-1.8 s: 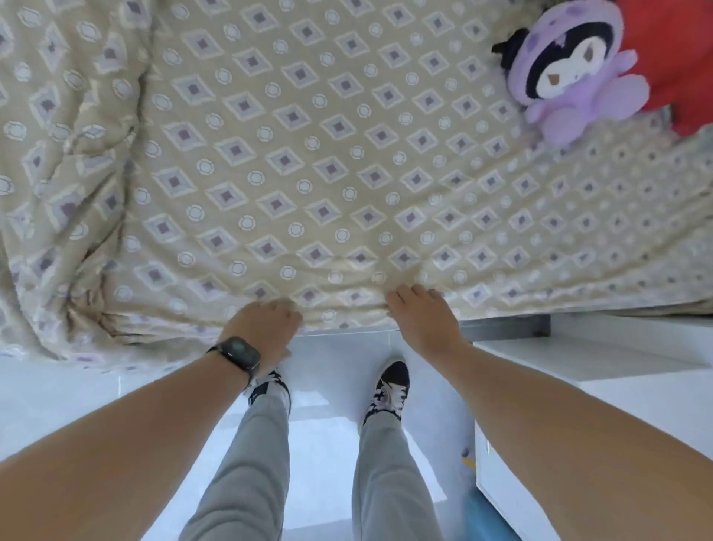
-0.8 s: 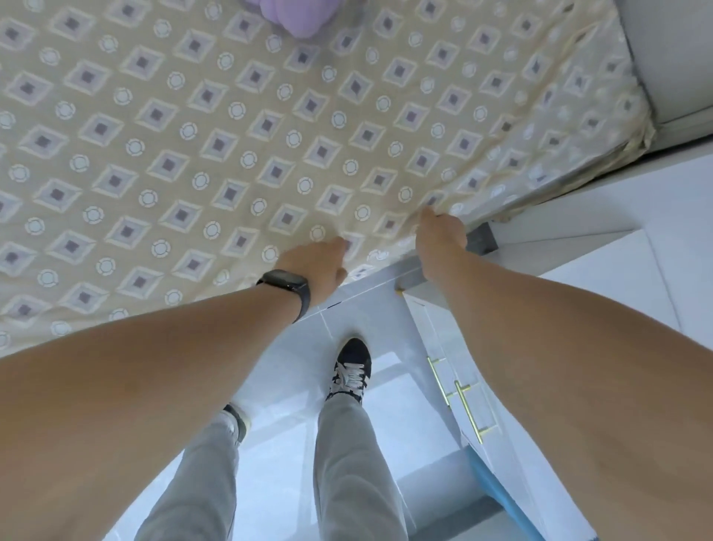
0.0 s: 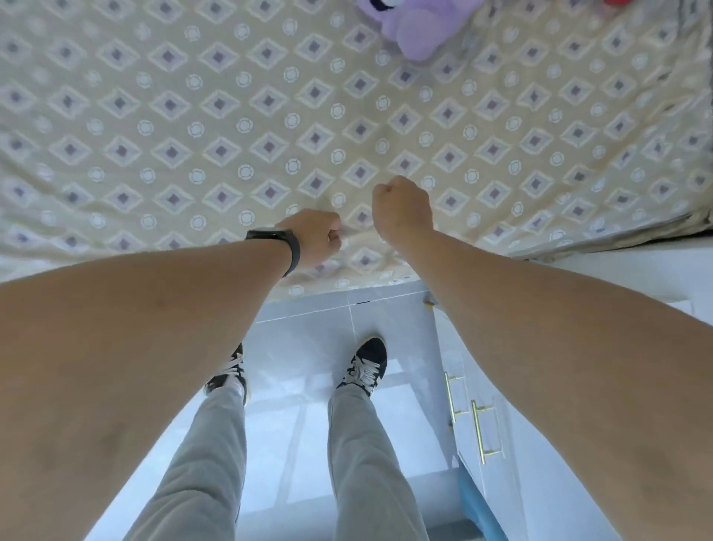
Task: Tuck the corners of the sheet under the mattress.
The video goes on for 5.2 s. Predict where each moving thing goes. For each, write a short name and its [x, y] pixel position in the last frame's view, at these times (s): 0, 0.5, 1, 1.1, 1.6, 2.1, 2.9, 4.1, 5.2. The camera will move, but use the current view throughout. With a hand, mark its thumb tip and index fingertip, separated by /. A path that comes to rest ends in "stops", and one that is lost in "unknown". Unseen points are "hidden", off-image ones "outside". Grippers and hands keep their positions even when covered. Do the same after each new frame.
beige diamond-patterned bed sheet: [301, 112] [245, 46] outside stops
left hand: [334, 236]/[328, 241] outside outside outside outside unknown
right hand: [388, 185]/[384, 199] [45, 216]/[55, 229] outside outside/[3, 262] outside unknown

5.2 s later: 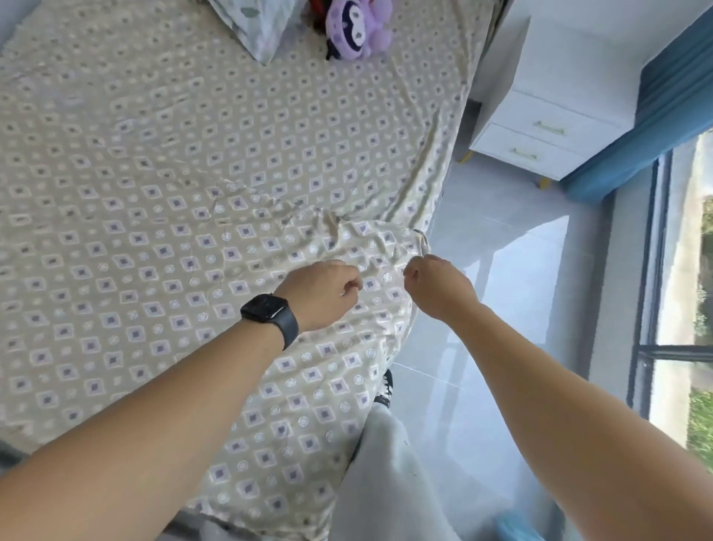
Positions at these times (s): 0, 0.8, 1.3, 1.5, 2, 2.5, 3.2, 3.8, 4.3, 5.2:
beige diamond-patterned bed sheet: [245, 112] [245, 112] [245, 112] [245, 112] [245, 112] [245, 112] [245, 112] [245, 112] [245, 112] [321, 132]
beige diamond-patterned folded quilt: [145, 323] [210, 264] [203, 262] [170, 297] [200, 329] stops
left hand: [352, 283]/[356, 291] [354, 242]/[355, 218] [362, 254]/[367, 231] [347, 262]/[350, 234] [156, 434]/[185, 403] outside [520, 521]/[526, 484] [543, 308]/[548, 299] [519, 187]/[517, 184] [425, 215]/[415, 204]
right hand: [416, 276]/[407, 280] [426, 235]/[429, 245] [422, 244]/[417, 233] [392, 275]/[389, 258] [240, 427]/[234, 432] outside/[109, 523] [617, 454]/[582, 443] [609, 263]/[595, 274] [561, 154]/[542, 163] [429, 193]/[419, 183]

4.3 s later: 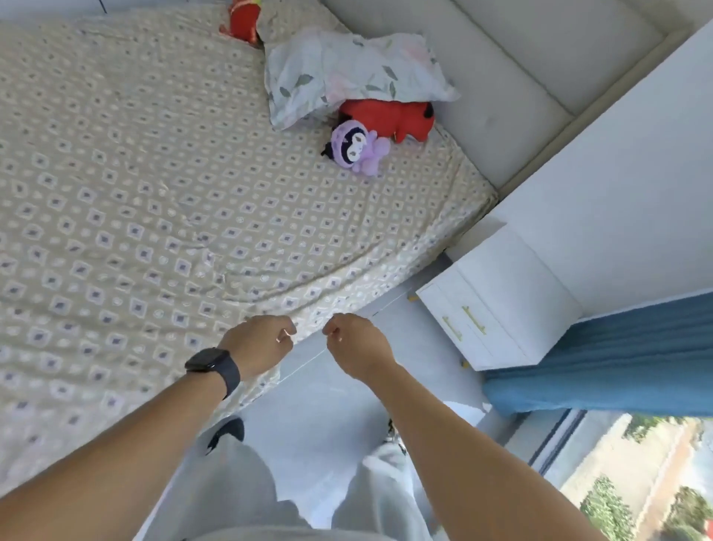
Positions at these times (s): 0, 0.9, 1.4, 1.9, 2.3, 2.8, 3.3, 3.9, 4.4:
beige diamond-patterned bed sheet: [267, 173] [320, 252] [331, 261] [331, 262] [333, 262] [332, 259] stops
left hand: [286, 337]/[295, 334] [309, 319]/[300, 304] [307, 322]/[308, 317] [305, 323]/[304, 322] [305, 330]/[309, 332] [320, 317]/[315, 318] [308, 312]/[307, 310] [307, 321]/[306, 322] [309, 321]/[310, 323]
right hand: [338, 333]/[325, 330] [328, 303]/[318, 289] [339, 302]/[336, 300] [344, 297]/[341, 296] [348, 302]/[342, 305] [355, 291]/[355, 289] [353, 287]/[354, 293] [348, 288]/[349, 294] [356, 289]/[356, 297]

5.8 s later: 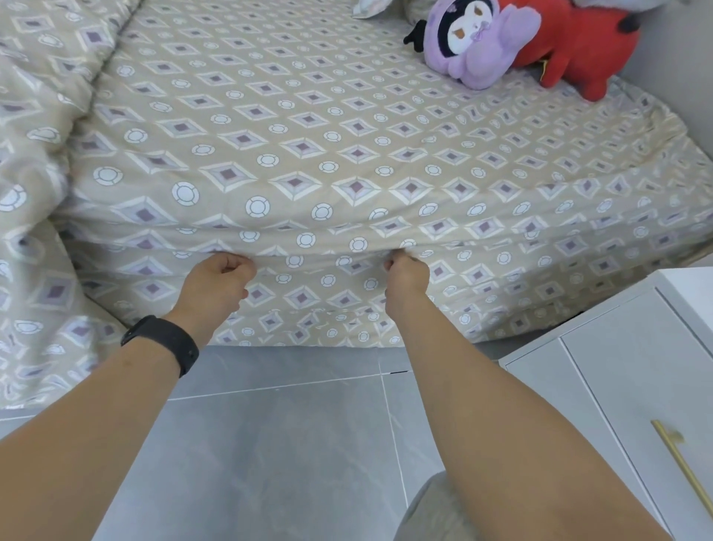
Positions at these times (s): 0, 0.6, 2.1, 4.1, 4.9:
beige diamond-patterned bed sheet: [312, 123] [315, 119] [319, 76] outside [585, 37]
left hand: [252, 262]/[255, 264] [209, 263]/[214, 263] [216, 222]/[229, 127] unknown
right hand: [395, 254]/[386, 263] [394, 271]/[388, 275] [310, 218]/[300, 135] unknown

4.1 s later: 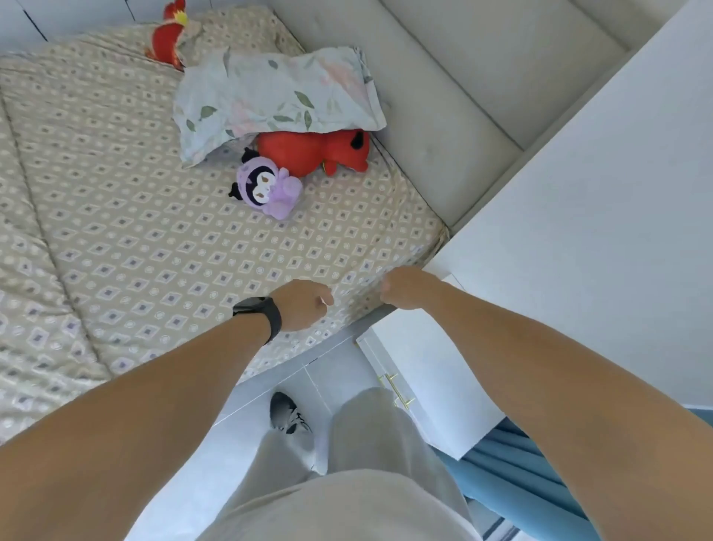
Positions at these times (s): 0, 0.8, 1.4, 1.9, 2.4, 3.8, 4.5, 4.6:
beige diamond-patterned bed sheet: [178, 218] [312, 227] [329, 218] [332, 215] [333, 216] [101, 172] stops
left hand: [321, 301]/[331, 304] [370, 250]/[377, 251] [370, 246]/[376, 249] [370, 242]/[375, 245] [378, 247]/[382, 252] [243, 208]/[249, 204] unknown
right hand: [389, 297]/[395, 303] [408, 246]/[404, 244] [415, 257]/[416, 262] [429, 218]/[430, 217] [421, 214]/[427, 214] [279, 179]/[288, 186] unknown

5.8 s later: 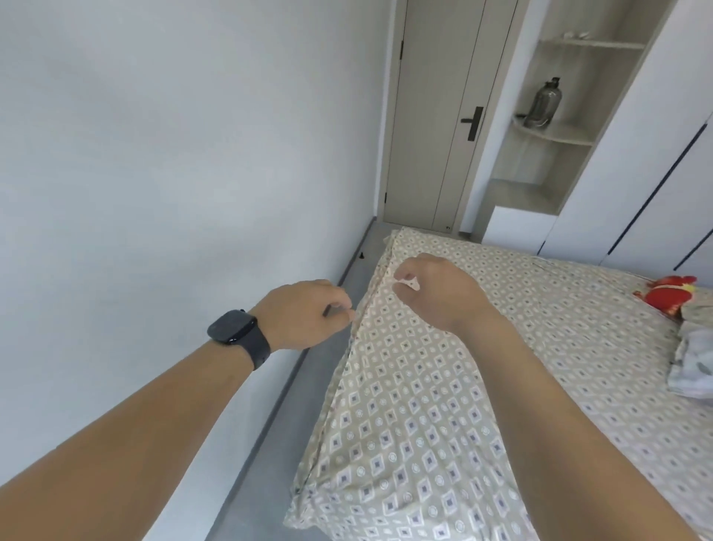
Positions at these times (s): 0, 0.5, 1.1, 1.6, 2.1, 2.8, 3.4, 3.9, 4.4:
left hand: [351, 308]/[349, 315] [392, 213]/[394, 223] [440, 227]/[444, 233] [458, 235]/[462, 240] [472, 247]/[475, 252] [466, 191]/[469, 197] [470, 158]/[473, 162] [469, 150]/[470, 156] [484, 157]/[484, 161]
right hand: [397, 283]/[396, 280] [414, 236]/[421, 225] [446, 235]/[463, 232] [466, 237]/[483, 240] [486, 246]/[500, 253] [481, 181]/[494, 185] [479, 149]/[489, 152] [476, 141]/[485, 146] [486, 152]/[493, 158]

